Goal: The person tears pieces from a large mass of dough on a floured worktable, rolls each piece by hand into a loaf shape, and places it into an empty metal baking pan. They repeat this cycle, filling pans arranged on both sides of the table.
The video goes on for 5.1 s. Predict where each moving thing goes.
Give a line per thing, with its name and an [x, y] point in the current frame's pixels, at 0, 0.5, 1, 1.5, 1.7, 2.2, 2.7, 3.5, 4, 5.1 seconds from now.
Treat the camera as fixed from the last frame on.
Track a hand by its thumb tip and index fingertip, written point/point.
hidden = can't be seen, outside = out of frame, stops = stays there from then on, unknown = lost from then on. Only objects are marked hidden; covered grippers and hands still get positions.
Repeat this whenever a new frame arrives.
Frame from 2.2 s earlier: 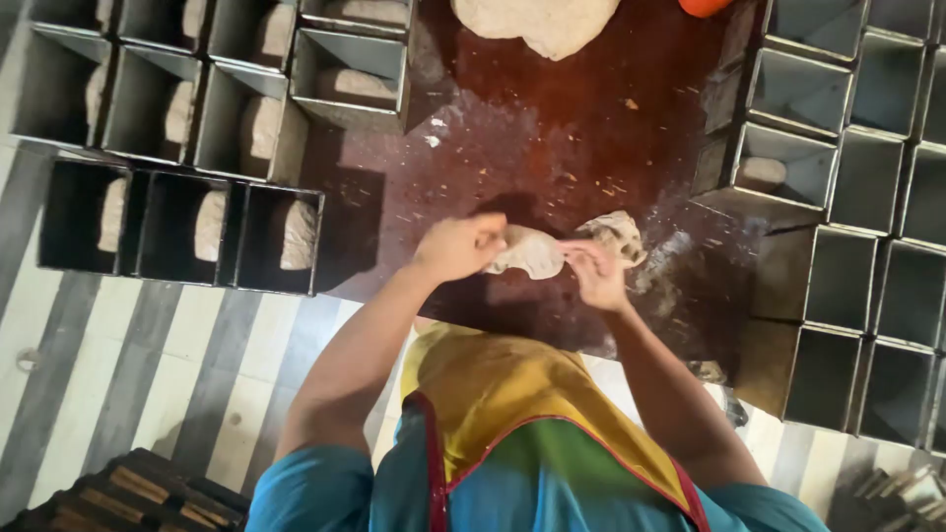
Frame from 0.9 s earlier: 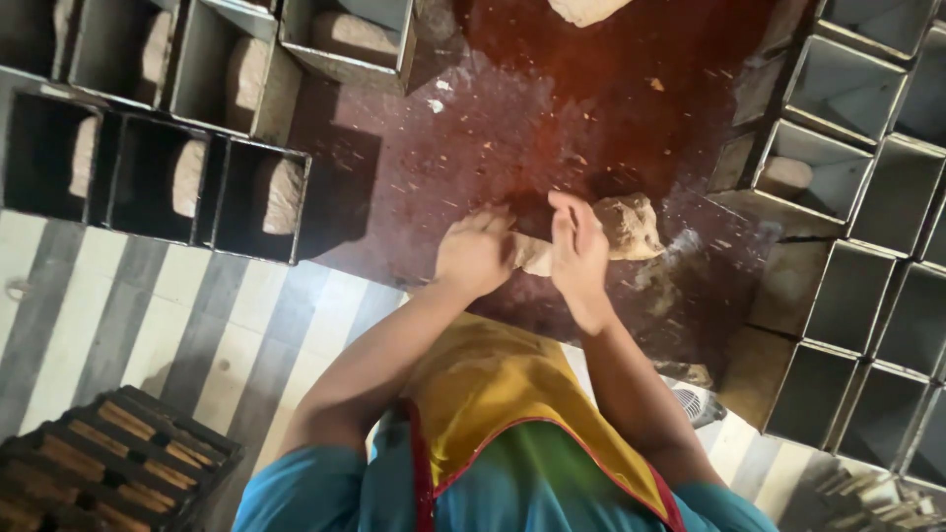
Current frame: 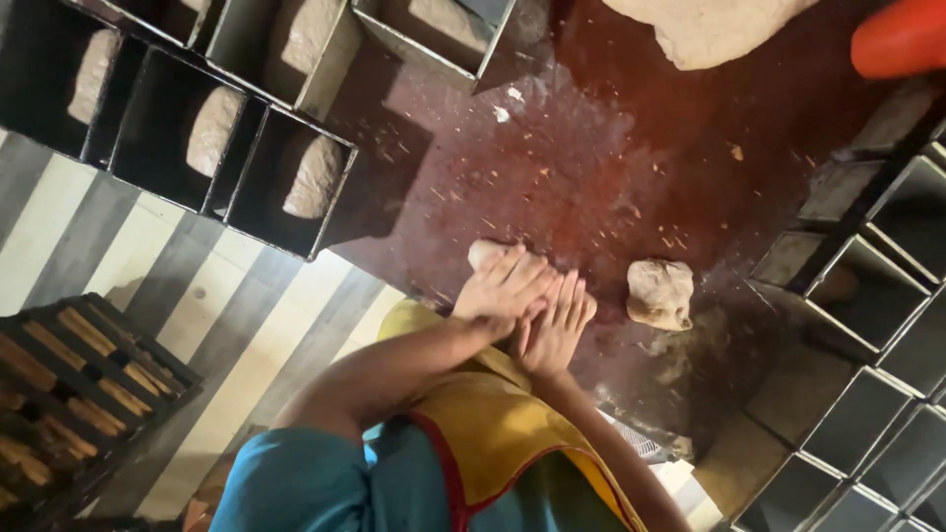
small dough piece: [529, 281] [526, 225] [524, 216] [513, 264] [509, 259] [764, 377] [842, 343] hidden hidden hidden
small dough piece: [659, 293] [659, 293] [659, 293] [659, 293] [659, 293] [659, 293] [659, 293] [659, 293] [599, 327] [589, 316]
left hand: [541, 304]/[550, 270] [546, 219]/[553, 181] [565, 192]/[565, 137] [461, 266]/[470, 216] [473, 247]/[487, 232] [735, 371]/[787, 360] [916, 360]/outside [461, 282]/[459, 244] [463, 311]/[461, 278] [604, 313]/[592, 301]
right hand: [527, 313]/[559, 277] [544, 221]/[571, 190] [559, 196]/[599, 169] [533, 296]/[565, 248] [526, 274]/[527, 251] [750, 414]/[786, 383] [831, 378]/[825, 373] [868, 366]/[858, 367] [593, 328]/[619, 315] [683, 285]/[676, 281]

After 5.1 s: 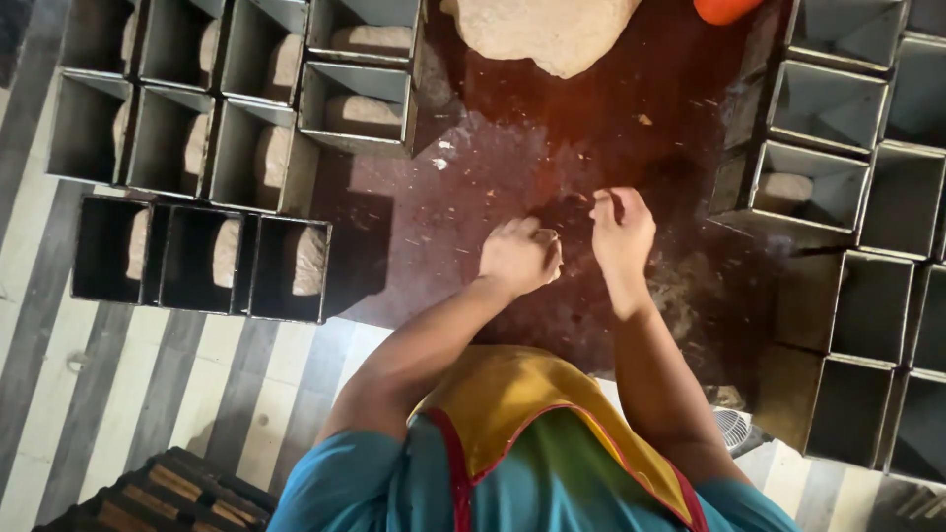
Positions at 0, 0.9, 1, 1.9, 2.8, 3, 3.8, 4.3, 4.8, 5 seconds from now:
small dough piece: [544, 259] [527, 262] [532, 260] [534, 245] [522, 270] [530, 271] [524, 224] [524, 267] [496, 220] [502, 225]
left hand: [556, 250]/[545, 246] [548, 238]/[554, 215] [524, 232]/[524, 195] [532, 271]/[533, 247] [536, 355]/[516, 282] [515, 289]/[514, 269] [527, 199]/[510, 170] [531, 286]/[528, 248] [504, 233]/[501, 203] [506, 250]/[508, 205]
right hand: [604, 193]/[600, 194] [551, 186]/[549, 176] [560, 197]/[569, 177] [533, 248]/[529, 244] [528, 320]/[526, 266] [555, 256]/[542, 245] [522, 196]/[526, 164] [527, 292]/[545, 249] [501, 237]/[509, 194] [501, 252]/[522, 206]

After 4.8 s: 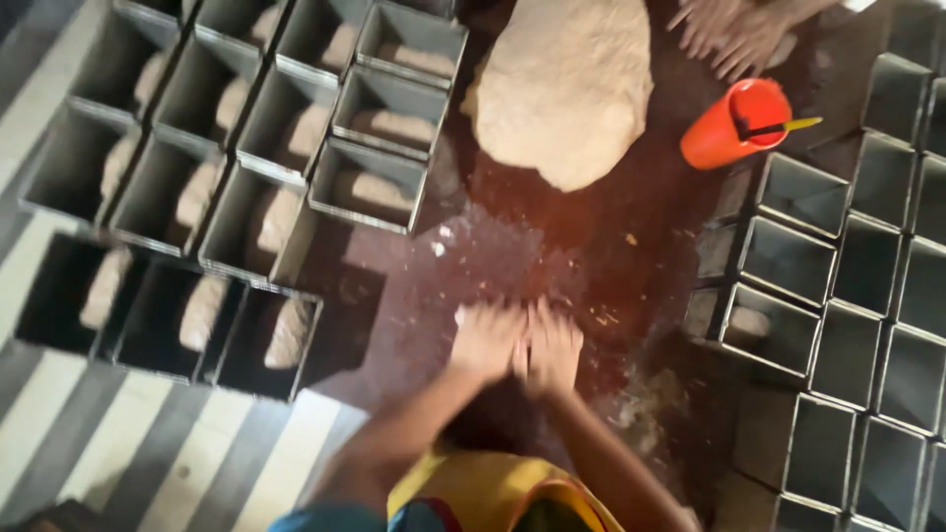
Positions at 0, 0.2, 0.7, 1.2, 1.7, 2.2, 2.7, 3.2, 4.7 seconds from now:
small dough piece: [517, 328] [523, 335] [517, 321] [501, 340] [743, 412] [838, 462] [846, 434] hidden hidden
left hand: [521, 341]/[523, 313] [521, 359]/[533, 318] [517, 326]/[520, 287] [471, 343]/[478, 315] [717, 399]/[765, 382] [868, 453]/[931, 409] [471, 329]/[450, 297] [468, 356]/[418, 318] [460, 389]/[437, 345]
right hand: [520, 345]/[534, 307] [517, 360]/[545, 322] [519, 333]/[532, 306] [527, 358]/[525, 330] [729, 442]/[768, 421] [838, 497]/[845, 496] [814, 435]/[811, 418] [909, 488]/[903, 469] [558, 425]/[576, 396]

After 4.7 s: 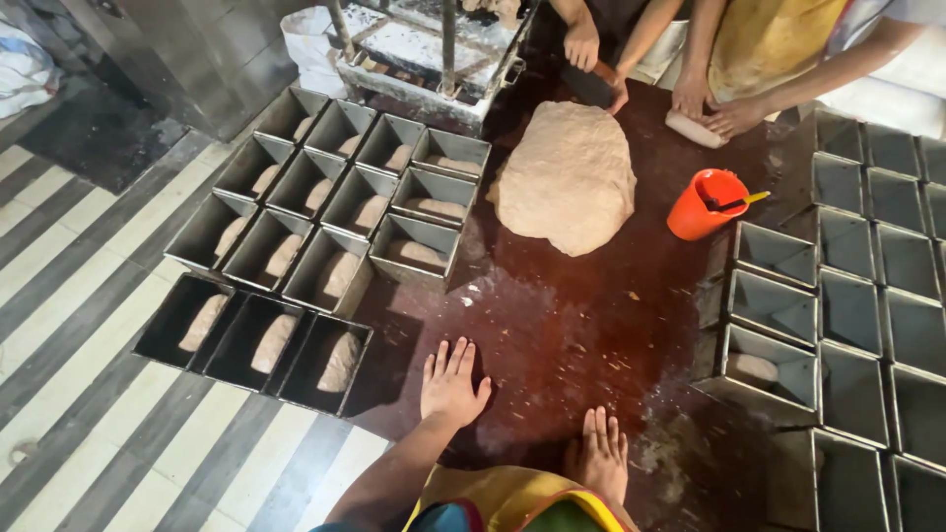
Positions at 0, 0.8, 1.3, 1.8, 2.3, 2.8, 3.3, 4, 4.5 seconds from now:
small dough piece: hidden hidden hidden hidden hidden hidden [643, 258] [639, 343] [600, 378]
right hand: [578, 442]/[595, 411] [572, 440]/[592, 407] [571, 438]/[591, 406] [570, 437]/[591, 404] [571, 436]/[591, 403] [571, 434]/[591, 401] [572, 433]/[593, 400] [639, 328]/[683, 318] [603, 362]/[604, 357]

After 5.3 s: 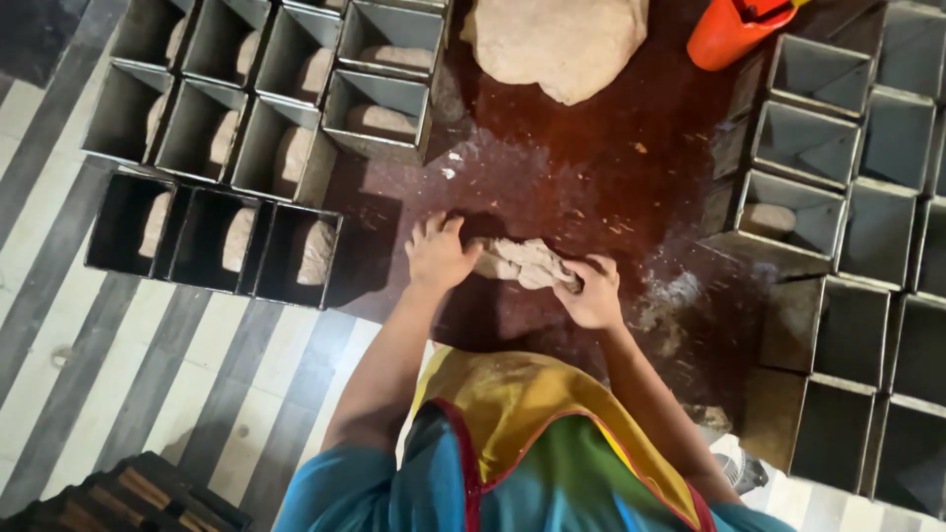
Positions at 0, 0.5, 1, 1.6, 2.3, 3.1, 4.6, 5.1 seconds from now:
small dough piece: [522, 263] [516, 272] [495, 246] [511, 266] [500, 264] [495, 239] [503, 251] [499, 295]
left hand: [481, 247]/[461, 216] [536, 201]/[517, 175] [596, 255]/[590, 208] [483, 239]/[466, 198] [477, 258]/[469, 242] [552, 256]/[538, 203] [506, 305]/[500, 259] [500, 322]/[502, 260]
right hand: [558, 282]/[565, 265] [564, 285]/[574, 271] [611, 261]/[615, 252] [555, 273]/[569, 260] [517, 236]/[518, 231] [487, 230]/[482, 220] [516, 313]/[514, 293] [505, 300]/[519, 261]

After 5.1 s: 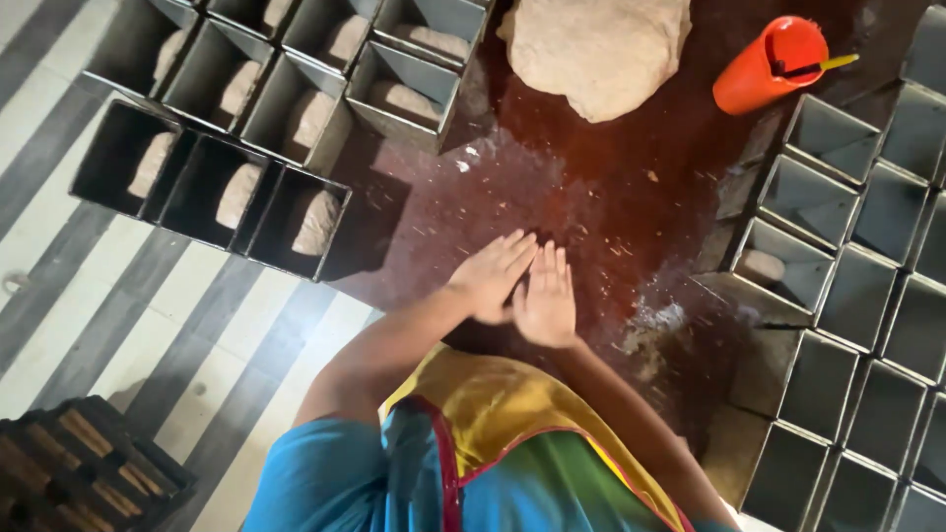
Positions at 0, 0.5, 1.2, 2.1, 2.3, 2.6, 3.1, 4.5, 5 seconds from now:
small dough piece: [519, 281] [531, 253] [523, 280] [538, 208] [535, 234] [539, 250] [528, 257] [503, 247] [478, 232]
left hand: [512, 308]/[526, 247] [511, 322]/[518, 254] [487, 336]/[513, 289] [550, 207]/[564, 160] [545, 231]/[549, 198] [552, 246]/[560, 220] [531, 281]/[542, 256] [485, 285]/[484, 232] [457, 238]/[457, 207]
right hand: [519, 287]/[540, 252] [509, 309]/[529, 260] [504, 335]/[524, 295] [537, 185]/[571, 153] [549, 217]/[574, 191] [535, 250]/[580, 223] [520, 281]/[554, 249] [505, 289]/[525, 251] [491, 245]/[492, 217]

